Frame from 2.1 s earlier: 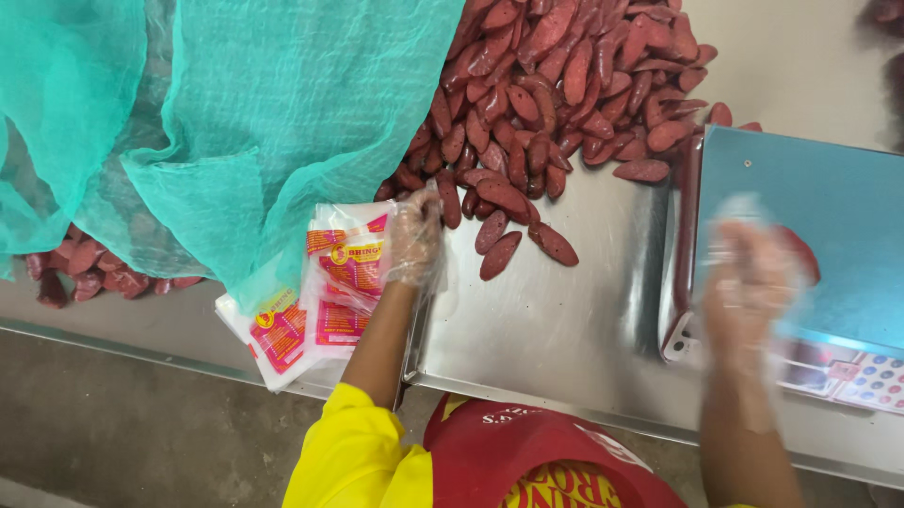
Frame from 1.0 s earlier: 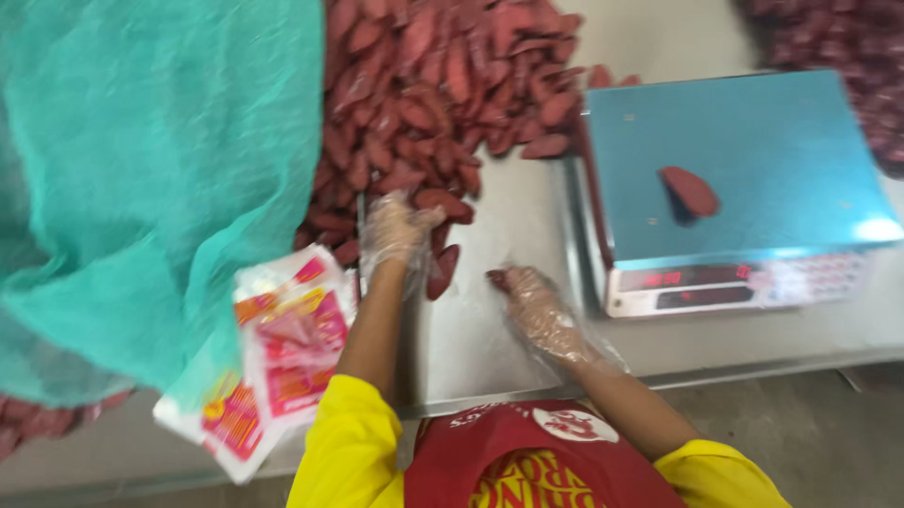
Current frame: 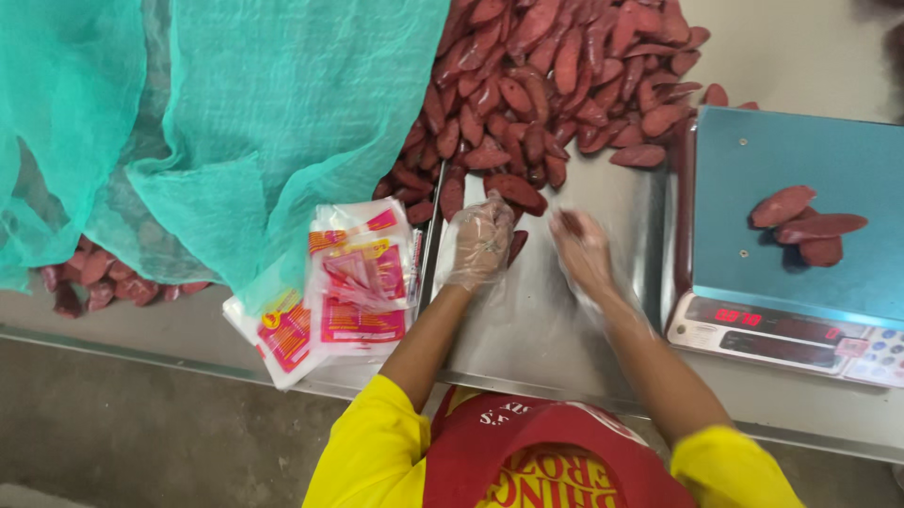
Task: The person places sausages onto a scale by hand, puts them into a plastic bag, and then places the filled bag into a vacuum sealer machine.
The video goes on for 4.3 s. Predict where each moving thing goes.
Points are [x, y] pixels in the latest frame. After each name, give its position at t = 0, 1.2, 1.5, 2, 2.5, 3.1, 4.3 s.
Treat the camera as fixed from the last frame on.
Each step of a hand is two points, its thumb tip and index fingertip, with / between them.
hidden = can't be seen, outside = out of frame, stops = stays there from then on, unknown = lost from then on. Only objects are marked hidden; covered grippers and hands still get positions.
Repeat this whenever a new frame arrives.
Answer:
handful of red sausage slices: hidden [577, 276] [588, 270] [735, 258] [853, 189] [878, 198] [878, 198]
handful of red sausage slices: hidden hidden hidden hidden hidden [574, 121] [533, 165]
left hand: [522, 222]/[514, 215] [480, 246]/[479, 221] [542, 252]/[519, 206] [529, 145]/[523, 147] [534, 177]/[532, 135] [592, 109]/[594, 109] [532, 125]/[554, 122]
right hand: [551, 227]/[556, 215] [568, 304]/[574, 270] [587, 270]/[583, 250] [710, 271]/[736, 244] [851, 194]/[884, 172] [590, 167]/[650, 136] [604, 197]/[607, 185]

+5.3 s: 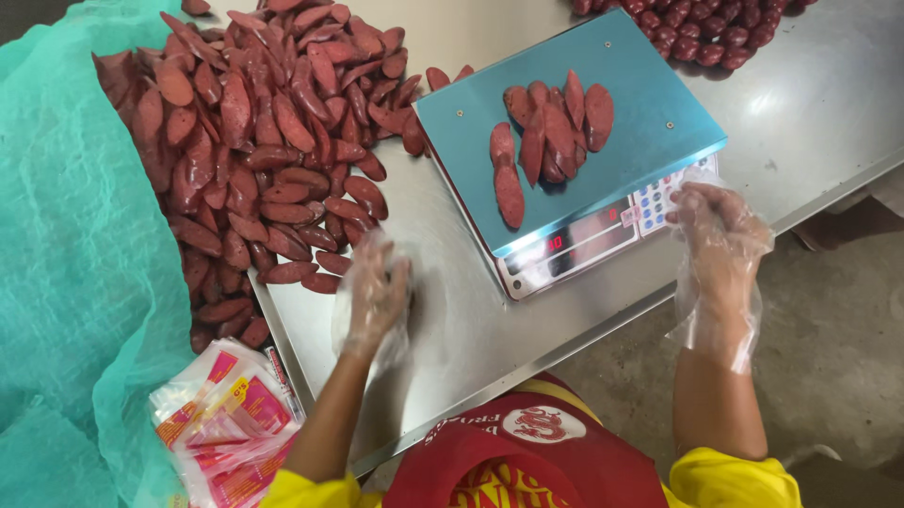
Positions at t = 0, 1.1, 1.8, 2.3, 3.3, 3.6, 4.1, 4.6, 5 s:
clear plastic bag with pink and yellow label: [240, 449] [240, 449] [240, 449] [240, 449] [240, 449] [240, 449] [252, 442] [240, 483] [364, 366]
red sausage slice: hidden hidden [376, 250] [470, 161] stops
left hand: [409, 255]/[393, 234] [343, 305]/[324, 284] [315, 285]/[310, 264] [320, 274]/[321, 257] [359, 349]/[364, 357] [184, 502]/[161, 485] [226, 426]/[210, 436] [253, 463]/[261, 448] [327, 335]/[330, 325]
right hand: [688, 190]/[687, 184] [358, 183]/[375, 164] [382, 234]/[380, 233] [572, 95]/[574, 83] [415, 364]/[418, 369] [394, 404]/[395, 405] [385, 421]/[389, 421] [372, 399]/[366, 363] [393, 326]/[393, 323]

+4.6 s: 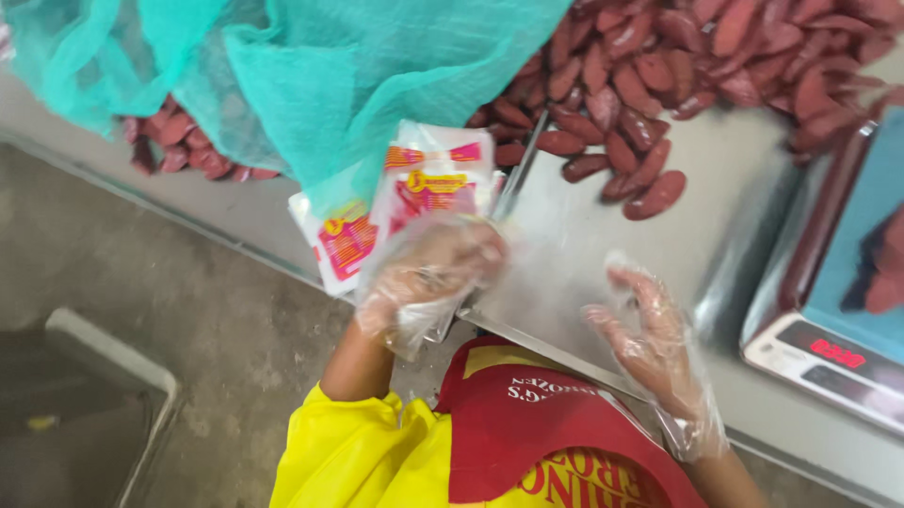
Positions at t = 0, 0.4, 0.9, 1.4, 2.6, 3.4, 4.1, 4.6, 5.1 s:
clear plastic bag with pink and yellow label: [452, 261] [584, 273] [635, 247] [594, 274] [559, 255] [576, 261] stops
red sausage slice: outside outside outside outside [636, 297] hidden hidden hidden hidden
red sausage slice: outside outside outside outside outside outside outside [829, 302] hidden
left hand: [484, 262]/[490, 256] [590, 223]/[597, 217] [573, 275]/[587, 251] [583, 218]/[584, 216] [585, 294]/[606, 256] [603, 323]/[627, 292] [606, 278]/[630, 261] [612, 305]/[628, 263] [618, 301]/[634, 274]
right hand: [590, 311]/[607, 279] [650, 273]/[646, 269] [655, 331]/[646, 302] [650, 324]/[650, 295] [630, 327]/[634, 299] [574, 316]/[570, 289] [718, 306]/[719, 288] [831, 338]/[839, 322] [594, 327]/[588, 303]

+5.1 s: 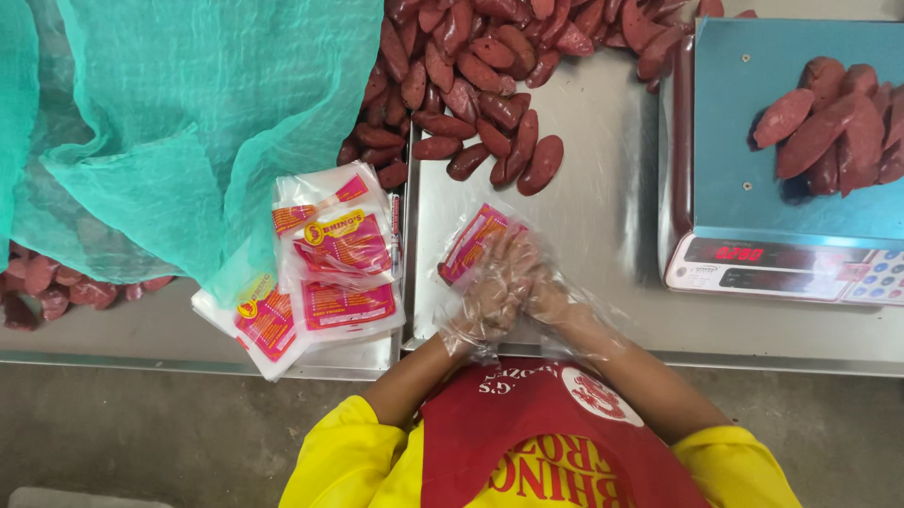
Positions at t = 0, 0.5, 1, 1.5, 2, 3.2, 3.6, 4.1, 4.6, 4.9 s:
red sausage slice: [815, 137] [815, 137] [706, 162] hidden hidden hidden hidden hidden hidden hidden
red sausage slice: [860, 141] [860, 141] [860, 141] [860, 141] [860, 141] [587, 255] [538, 259] hidden hidden hidden
red sausage slice: [894, 152] [894, 152] [894, 152] [894, 152] [894, 152] [894, 152] [894, 152] [894, 152] outside [562, 283]
left hand: [530, 278]/[537, 246] [519, 261]/[532, 234] [520, 273]/[520, 239] [529, 275]/[537, 244] [511, 266]/[524, 238] [524, 267]/[528, 227] [521, 282]/[526, 245] [527, 265]/[500, 219] [506, 280]/[487, 232] [512, 273]/[504, 234]
right hand: [520, 309]/[508, 288] [692, 193]/[699, 170] [712, 195]/[720, 183] [517, 276]/[509, 259] [669, 225]/[659, 192] [611, 270]/[611, 247] [538, 269]/[532, 265] [826, 137]/[823, 136] outside [579, 286]/[576, 266]

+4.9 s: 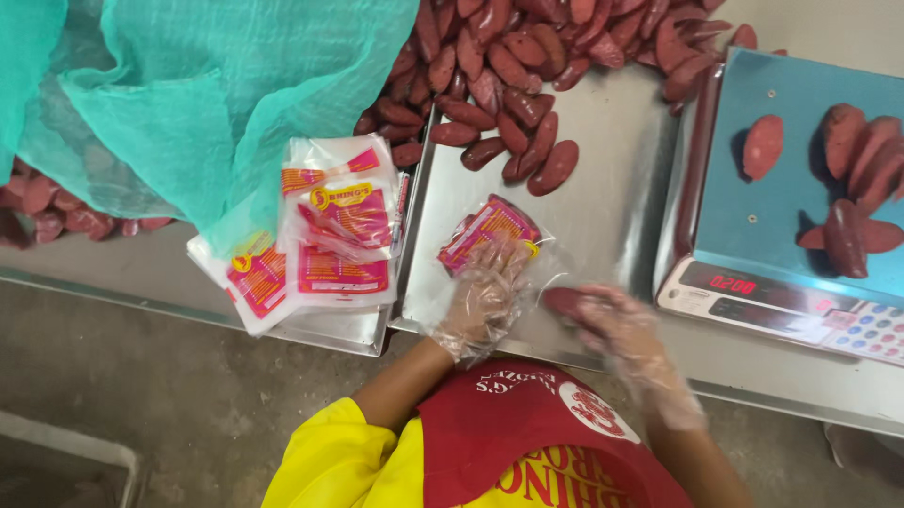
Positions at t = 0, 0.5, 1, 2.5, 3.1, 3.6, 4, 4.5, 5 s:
red sausage slice: [763, 147] [763, 147] [725, 166] hidden hidden hidden hidden hidden hidden
red sausage slice: [843, 140] [843, 140] [843, 140] [725, 198] hidden hidden hidden hidden hidden
red sausage slice: hidden outside outside outside outside outside [739, 220] [565, 275] hidden
left hand: [522, 285]/[520, 244] [525, 281]/[530, 243] [532, 287]/[535, 238] [546, 269]/[546, 236] [543, 279]/[555, 245] [541, 270]/[517, 223] [538, 289]/[527, 234] [534, 288]/[552, 254] [538, 288]/[541, 243]
right hand: [589, 309]/[588, 288] [551, 270]/[550, 267] [715, 175]/[729, 157] [692, 233]/[730, 182] [530, 267]/[526, 250] [865, 153]/[884, 145] unknown

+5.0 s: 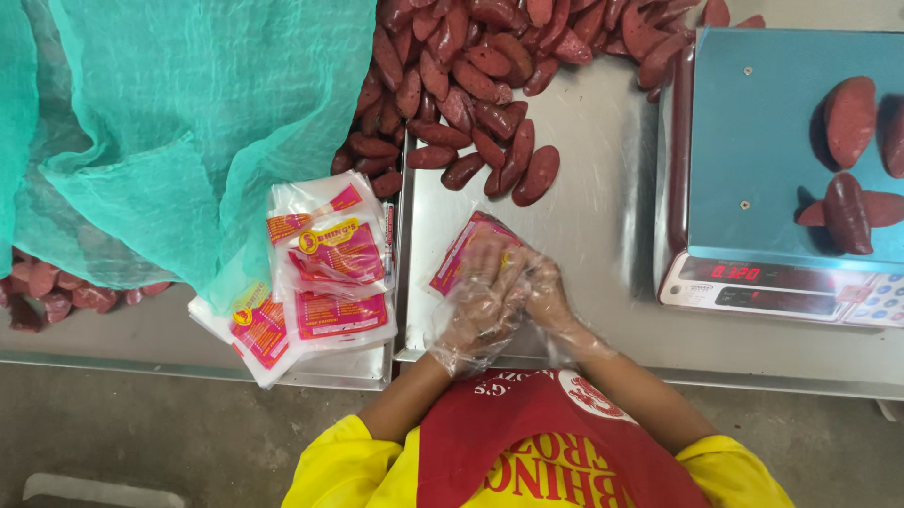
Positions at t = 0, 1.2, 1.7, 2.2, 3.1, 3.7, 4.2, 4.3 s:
red sausage slice: [896, 137] [896, 137] outside [768, 217] hidden hidden hidden hidden
red sausage slice: [850, 121] [850, 121] [850, 121] [850, 121] [850, 121] [686, 156] hidden hidden
left hand: [527, 299]/[524, 254] [526, 303]/[496, 240] [535, 302]/[497, 241] [504, 282]/[510, 243] [518, 301]/[495, 252] [508, 285]/[494, 245] [513, 297]/[517, 256] [509, 298]/[519, 260]
right hand: [506, 276]/[490, 248] [519, 287]/[521, 285] outside [810, 248]/[798, 246] [683, 188]/[689, 173] [706, 184]/[706, 176] [512, 296]/[497, 273] [516, 284]/[502, 285]

